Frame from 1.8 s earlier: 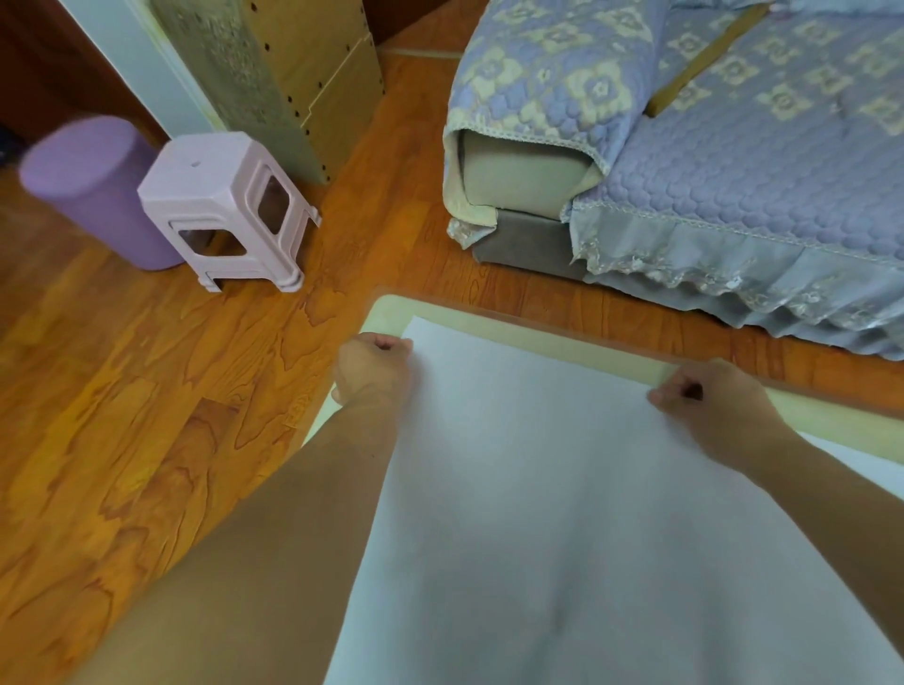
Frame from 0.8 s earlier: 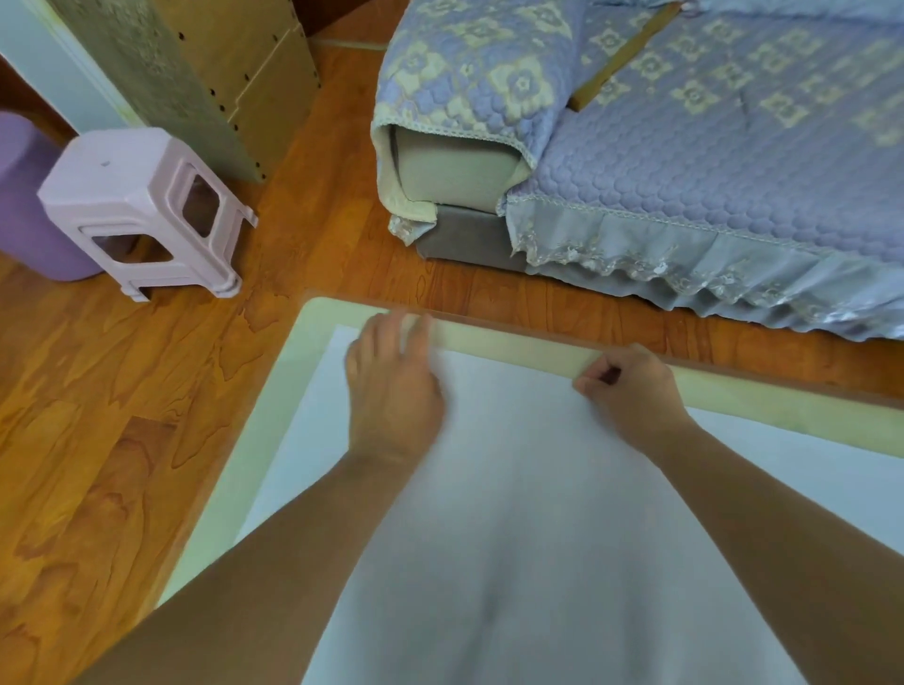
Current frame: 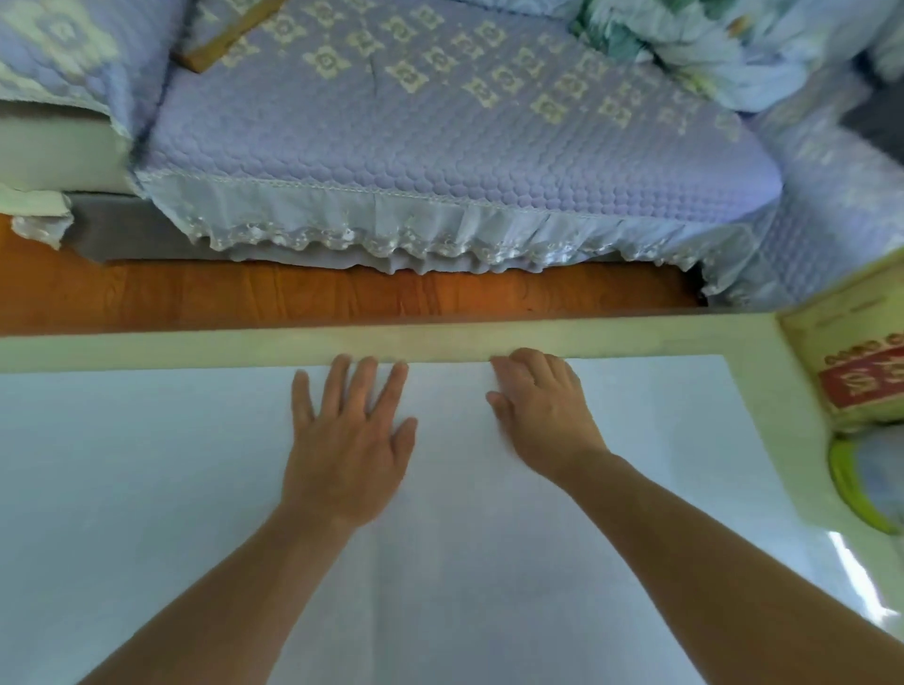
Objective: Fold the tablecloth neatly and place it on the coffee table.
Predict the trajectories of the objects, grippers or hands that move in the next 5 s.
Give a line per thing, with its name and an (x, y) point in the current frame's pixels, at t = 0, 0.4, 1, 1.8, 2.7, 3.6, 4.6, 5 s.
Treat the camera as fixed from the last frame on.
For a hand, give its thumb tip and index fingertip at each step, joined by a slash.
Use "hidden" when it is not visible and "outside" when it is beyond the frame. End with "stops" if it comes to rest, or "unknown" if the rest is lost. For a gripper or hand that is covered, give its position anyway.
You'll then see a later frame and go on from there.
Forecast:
white tablecloth: (410, 544) (428, 535) (547, 516) (434, 609) outside outside outside outside
left hand: (402, 421)/(385, 375) (564, 392)/(538, 352) (585, 402)/(551, 361) outside outside outside outside outside
right hand: (499, 391)/(504, 361) (708, 401)/(740, 401) (760, 410)/(777, 375) outside/(524, 679) outside outside outside outside

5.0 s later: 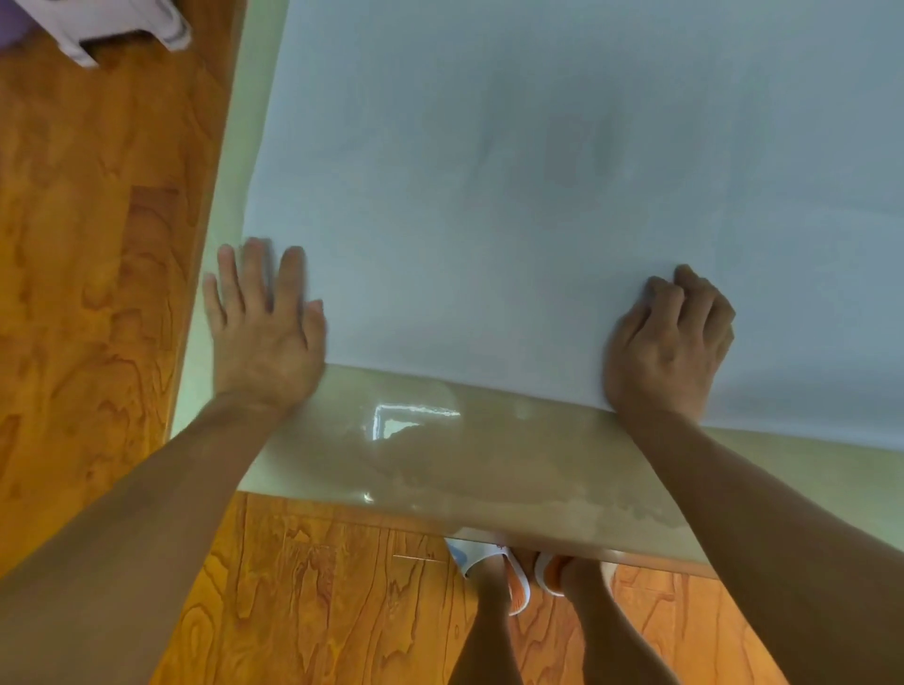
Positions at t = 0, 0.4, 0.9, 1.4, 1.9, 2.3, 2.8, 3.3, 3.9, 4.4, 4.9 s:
white tablecloth: (636, 184) (664, 206) (731, 203) (885, 232) outside outside (885, 230) (794, 212) (764, 186) (538, 132) (474, 179)
left hand: (312, 297)/(285, 243) (604, 326)/(611, 290) (639, 334)/(621, 300) (848, 343)/(830, 315) (877, 348)/(849, 310) outside outside (676, 396)/(636, 332) (716, 404)/(642, 341) (280, 341)/(301, 334) (195, 274)/(292, 327)
right hand: (656, 305)/(659, 292) (646, 310)/(657, 292) (867, 365)/(890, 342) outside outside outside outside outside outside (486, 305)/(463, 265) (428, 360)/(400, 323)

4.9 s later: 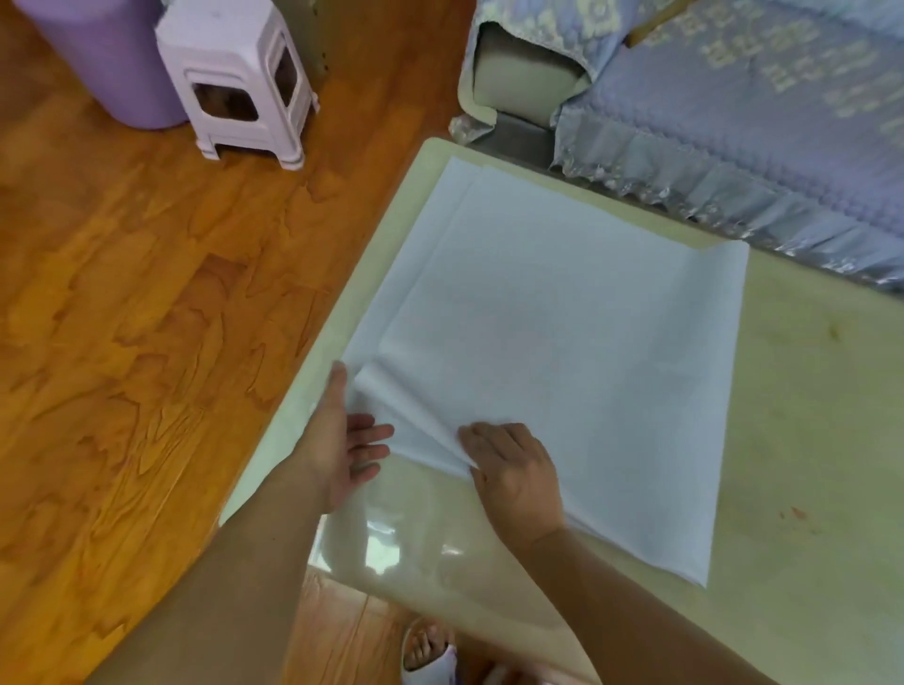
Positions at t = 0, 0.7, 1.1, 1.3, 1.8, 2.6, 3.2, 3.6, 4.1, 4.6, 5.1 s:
white tablecloth: (551, 346) (559, 329) (533, 317) (532, 307) (510, 277) (517, 276) (512, 280) (496, 281) (526, 302) (533, 307) (529, 314)
left hand: (343, 364)/(382, 418) (393, 363)/(383, 370) (348, 377)/(333, 382) (345, 396)/(346, 376) (368, 361)/(366, 364) (376, 341)/(382, 317) (374, 351)/(368, 311) (342, 368)/(334, 344) (334, 361)/(339, 350) (326, 358)/(334, 352) (422, 403)/(408, 363)
right hand: (484, 471)/(469, 435) (609, 430)/(634, 400) (569, 419)/(593, 388) (518, 360)/(531, 324) (404, 212)/(441, 209) (445, 188)/(467, 154) (422, 197)/(440, 174) (406, 279)/(415, 243) (413, 368)/(436, 329) (412, 378)/(428, 336) (444, 383)/(451, 344)

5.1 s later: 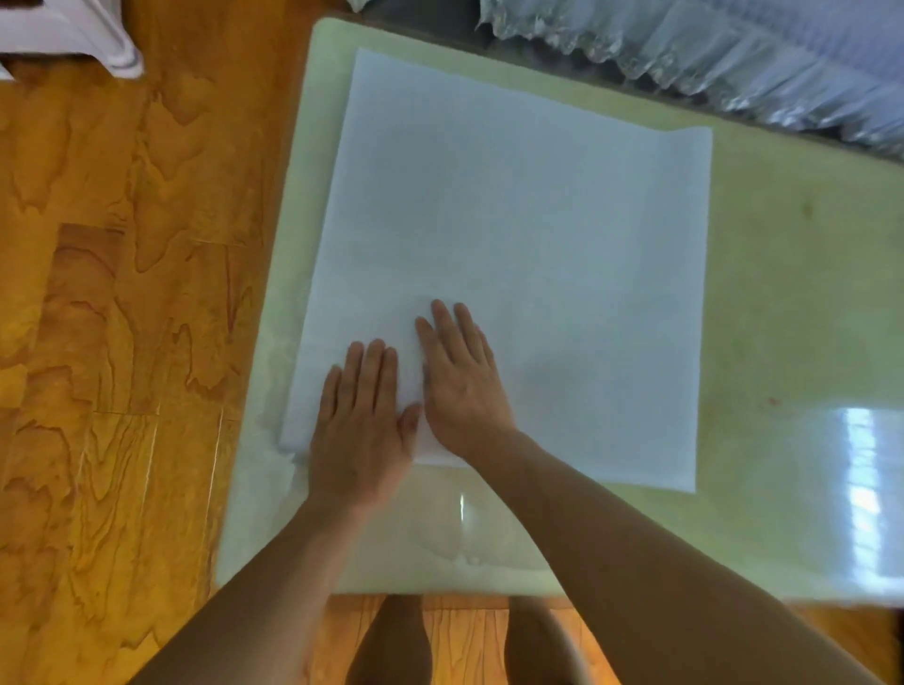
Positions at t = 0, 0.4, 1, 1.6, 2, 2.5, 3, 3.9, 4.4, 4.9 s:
white tablecloth: (508, 268) (510, 278) (518, 282) (522, 276) (528, 279) (526, 277) (529, 274) (528, 273) (535, 283) (541, 281)
left hand: (409, 398)/(379, 353) (417, 404)/(383, 351) (591, 434)/(597, 382) (591, 438)/(605, 382) (589, 438)/(606, 380) (598, 432)/(608, 381) (435, 408)/(439, 358) (523, 477)/(538, 423) (520, 438)/(555, 422) (327, 428)/(404, 376)
right hand: (428, 371)/(424, 320) (597, 414)/(609, 374) (625, 416)/(650, 371) (663, 232)/(690, 199) (683, 153)/(714, 123) (633, 418)/(653, 380) (633, 410)/(648, 384) (627, 411)/(644, 383) (573, 478)/(586, 422) (637, 448)/(603, 419)

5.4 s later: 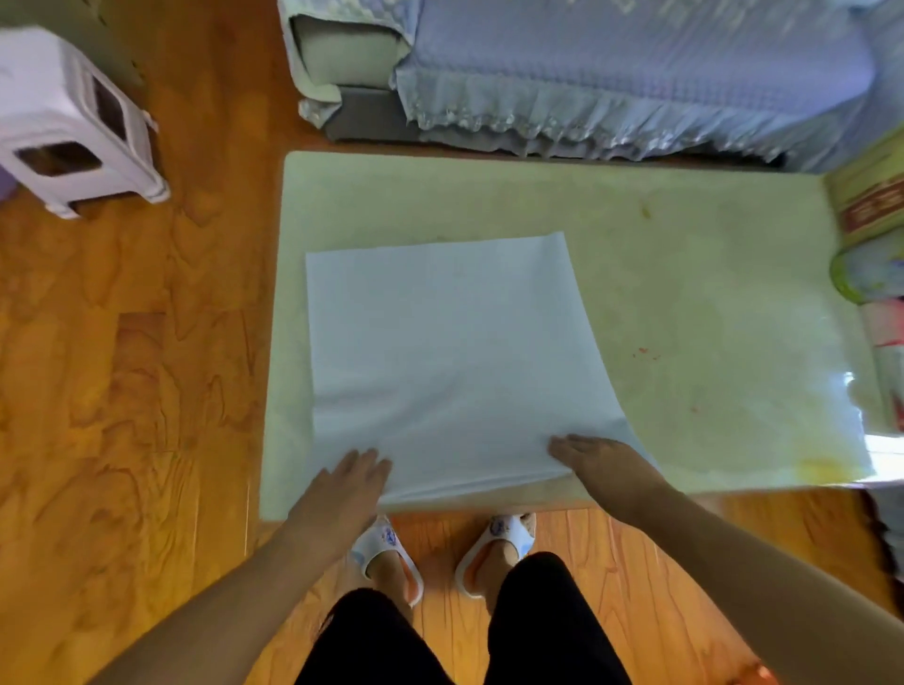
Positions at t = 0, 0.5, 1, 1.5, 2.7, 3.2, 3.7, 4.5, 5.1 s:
white tablecloth: (452, 360) (458, 368) (445, 368) (435, 377) (453, 372) (466, 353) (441, 330) (443, 306) (411, 297)
left hand: (350, 498)/(390, 444) (379, 553)/(402, 484) (405, 555)/(403, 484) (396, 552)/(398, 484) (381, 529)/(407, 471) (379, 467)/(377, 450) (330, 441)/(337, 409) (316, 353)/(318, 366) (304, 352)/(318, 365)
right hand: (605, 486)/(558, 446) (555, 416)/(581, 389) (329, 377)/(350, 334) (410, 330)/(426, 304) (537, 524)/(512, 470) (546, 444)/(537, 448) (558, 371)/(561, 365) (387, 280)/(402, 265) (341, 263)/(343, 264)

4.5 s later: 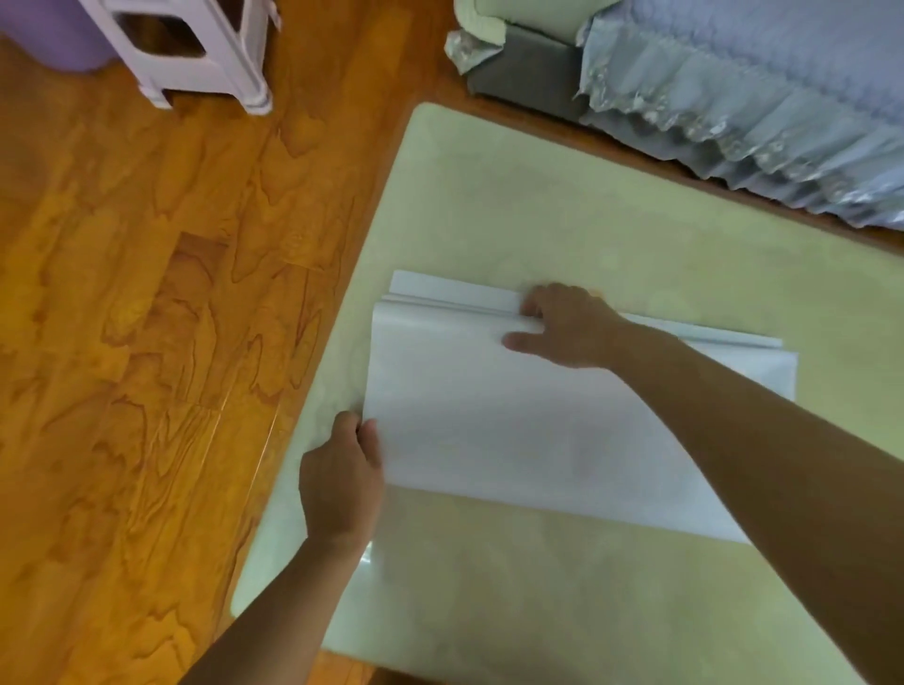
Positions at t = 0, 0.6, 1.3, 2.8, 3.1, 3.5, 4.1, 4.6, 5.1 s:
white tablecloth: (572, 410) (533, 388) (530, 390) (570, 404) (565, 399) (570, 401) (561, 395) stops
left hand: (370, 419)/(367, 431) (354, 417)/(367, 435) (356, 414)/(355, 417) (498, 304)/(472, 289) (495, 303)/(475, 289) (495, 298)/(489, 290) (632, 381)/(641, 335) (633, 385)/(638, 330) (670, 386)/(659, 331)
right hand: (501, 340)/(526, 314) (444, 290)/(446, 294) (442, 284)/(445, 283) (795, 358)/(784, 372) (792, 355)/(787, 364) (787, 352)/(780, 359) (787, 347)/(784, 358) (711, 439)/(742, 399) (710, 438)/(742, 397)

